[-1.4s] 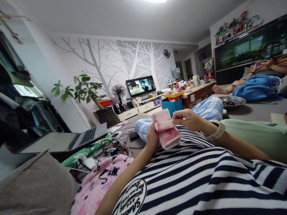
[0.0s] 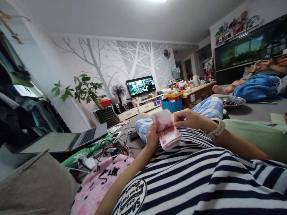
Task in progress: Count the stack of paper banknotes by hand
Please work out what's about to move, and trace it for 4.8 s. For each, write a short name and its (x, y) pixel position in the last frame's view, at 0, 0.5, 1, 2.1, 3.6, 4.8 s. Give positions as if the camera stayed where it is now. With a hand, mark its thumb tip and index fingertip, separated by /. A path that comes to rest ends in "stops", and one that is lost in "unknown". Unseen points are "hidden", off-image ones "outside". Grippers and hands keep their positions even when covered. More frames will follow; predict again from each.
right hand: (173, 126)/(178, 126) (172, 119)/(176, 121) (171, 119)/(177, 122) (172, 127)/(175, 129) (172, 122)/(181, 124) (172, 121)/(177, 123)

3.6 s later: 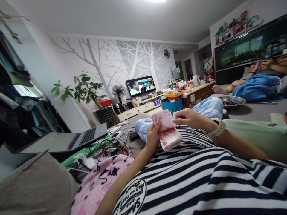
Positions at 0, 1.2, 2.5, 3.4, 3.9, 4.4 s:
left hand: (161, 122)/(162, 120) (155, 123)/(161, 127) (157, 124)/(162, 128) (156, 123)/(161, 127) (156, 122)/(161, 124) (157, 120)/(159, 121)
right hand: (172, 122)/(181, 124) (172, 121)/(177, 123) (172, 122)/(177, 124) (172, 122)/(176, 124) (174, 132)/(176, 133) (173, 113)/(173, 114)

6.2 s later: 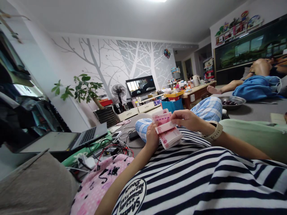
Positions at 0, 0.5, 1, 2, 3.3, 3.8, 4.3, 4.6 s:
right hand: (171, 121)/(172, 124) (171, 123)/(175, 125) (171, 116)/(176, 117) (171, 121)/(174, 123) (171, 126)/(173, 127) stops

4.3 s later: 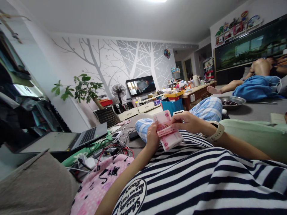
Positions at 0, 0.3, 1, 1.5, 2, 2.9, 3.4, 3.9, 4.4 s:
left hand: (157, 123)/(161, 124) (158, 122)/(161, 125) (161, 122)/(162, 121) (159, 121)/(162, 122) (157, 123)/(161, 127) (159, 120)/(161, 126) (159, 121)/(161, 124) (163, 122)/(163, 121) (156, 122)/(159, 123)
right hand: (171, 127)/(172, 128) (171, 127)/(173, 128) (171, 118)/(177, 119) (172, 118)/(176, 121) (171, 121)/(175, 123) (171, 125)/(173, 126) (172, 127)/(175, 129) (171, 117)/(175, 118) (172, 118)/(176, 121)

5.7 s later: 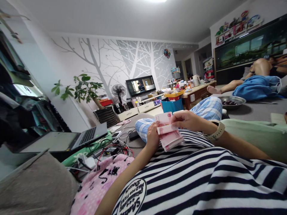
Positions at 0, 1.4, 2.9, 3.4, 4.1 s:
stack of pink banknotes: (169, 131) (170, 132) (170, 136) (166, 132) (168, 119)
left hand: (158, 121)/(161, 125) (161, 121)/(163, 124) (157, 120)/(166, 123) (155, 119)/(165, 121) (169, 126)/(165, 117)
right hand: (171, 126)/(174, 127) (173, 115)/(174, 118) (177, 129)/(168, 130) (172, 128)/(164, 128) (172, 119)/(167, 118)

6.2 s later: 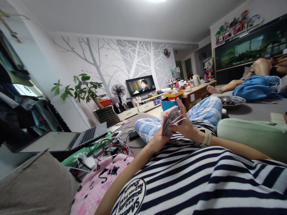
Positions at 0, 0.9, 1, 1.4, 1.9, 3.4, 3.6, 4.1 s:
right hand: (169, 128)/(171, 102) (169, 120)/(169, 114) (169, 120)/(169, 115) (170, 119)/(170, 114) (168, 123)/(166, 120) (169, 120)/(167, 120) stops

